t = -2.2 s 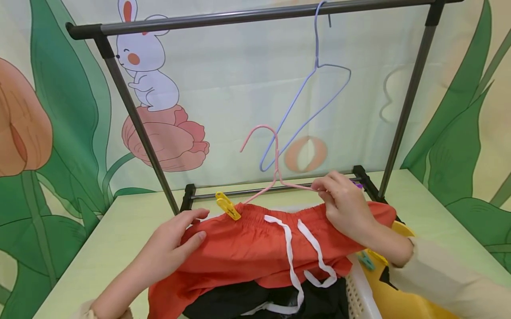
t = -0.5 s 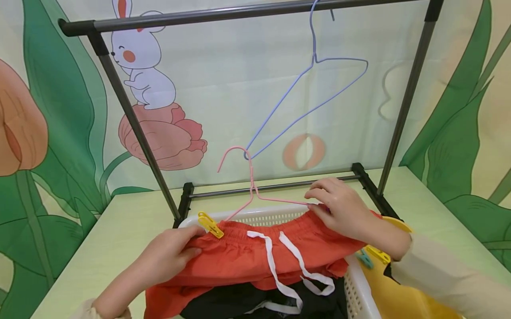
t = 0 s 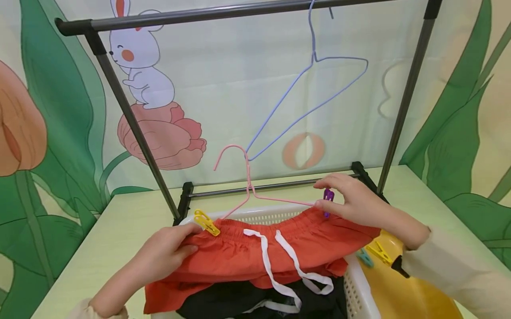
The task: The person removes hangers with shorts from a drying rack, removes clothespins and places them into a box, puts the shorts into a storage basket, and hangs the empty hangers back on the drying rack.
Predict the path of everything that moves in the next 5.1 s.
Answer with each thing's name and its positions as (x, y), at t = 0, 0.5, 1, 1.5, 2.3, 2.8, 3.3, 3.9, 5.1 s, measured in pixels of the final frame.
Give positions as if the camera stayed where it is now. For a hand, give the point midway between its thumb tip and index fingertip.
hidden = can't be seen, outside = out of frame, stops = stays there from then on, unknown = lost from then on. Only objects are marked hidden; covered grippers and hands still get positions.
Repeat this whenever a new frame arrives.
purple clothespin: (328, 201) (327, 205) (326, 205) (325, 205) (325, 204) (325, 204) (327, 200) (339, 193) (363, 198)
right hand: (303, 193) (311, 194) (313, 193) (311, 192) (310, 190) (311, 188) (314, 184) (324, 181) (344, 184)

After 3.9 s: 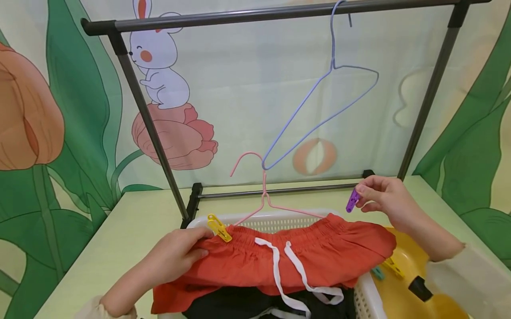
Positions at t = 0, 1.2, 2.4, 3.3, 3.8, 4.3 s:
purple clothespin: (353, 199) (377, 206) hidden (393, 263) (389, 272) (394, 286)
right hand: (337, 186) (357, 191) (361, 219) (361, 236) (359, 246) (360, 259)

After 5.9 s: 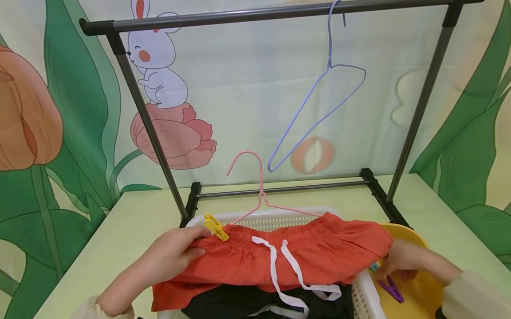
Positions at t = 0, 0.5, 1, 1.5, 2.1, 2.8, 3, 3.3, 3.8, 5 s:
pink wire hanger: (262, 195) (262, 195) (263, 195) (263, 195) (263, 197) (263, 196) (263, 197) (263, 197) (263, 197) (263, 181)
right hand: (360, 256) (363, 237) (362, 221) (352, 212) (338, 209) (315, 215) (312, 215) (301, 217) (282, 217) (232, 212)

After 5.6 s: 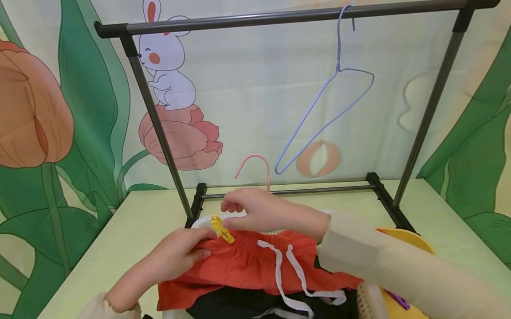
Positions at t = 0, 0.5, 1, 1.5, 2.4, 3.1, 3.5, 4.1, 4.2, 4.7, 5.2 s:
pink wire hanger: (268, 187) (268, 192) (268, 198) (268, 198) (269, 197) (269, 198) (270, 197) (270, 197) (270, 197) (268, 174) (269, 173)
yellow clothespin: (223, 229) (223, 230) (223, 230) (224, 230) (224, 228) (224, 224) (223, 220) (224, 219) (224, 218) (228, 205) (230, 208)
right hand: (222, 212) (217, 217) (215, 217) (215, 215) (216, 210) (218, 205) (219, 202) (220, 200) (220, 199) (224, 189) (224, 193)

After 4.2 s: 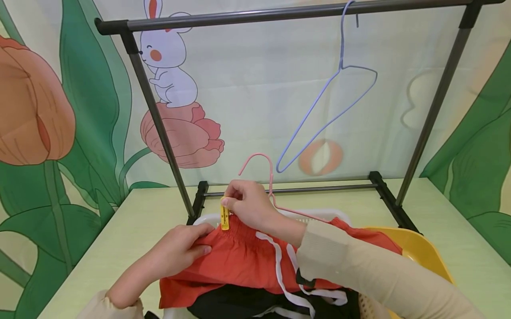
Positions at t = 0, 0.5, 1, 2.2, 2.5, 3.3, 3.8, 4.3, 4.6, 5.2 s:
pink wire hanger: (271, 196) (269, 172) (270, 172) (270, 182) (270, 192) (270, 196) stops
yellow clothespin: (225, 216) (229, 203) (231, 206) (268, 223) (277, 222) (301, 221) (317, 218) (339, 215) (353, 214) (369, 214)
right hand: (221, 197) (225, 187) (226, 192) (253, 207) (261, 207) (282, 206) (296, 203) (315, 200) (327, 200) (342, 199)

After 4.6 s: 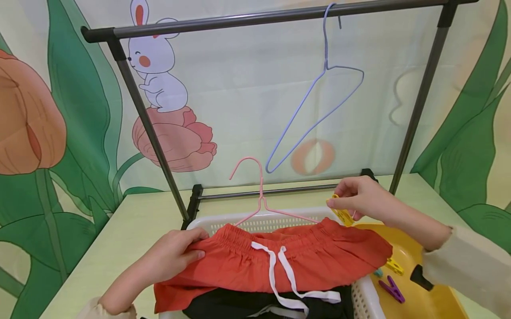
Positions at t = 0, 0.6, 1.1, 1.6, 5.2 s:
yellow clothespin: (343, 211) (358, 210) (368, 213) (377, 225) (406, 285)
right hand: (317, 198) (332, 197) (341, 199) (347, 207) (372, 257)

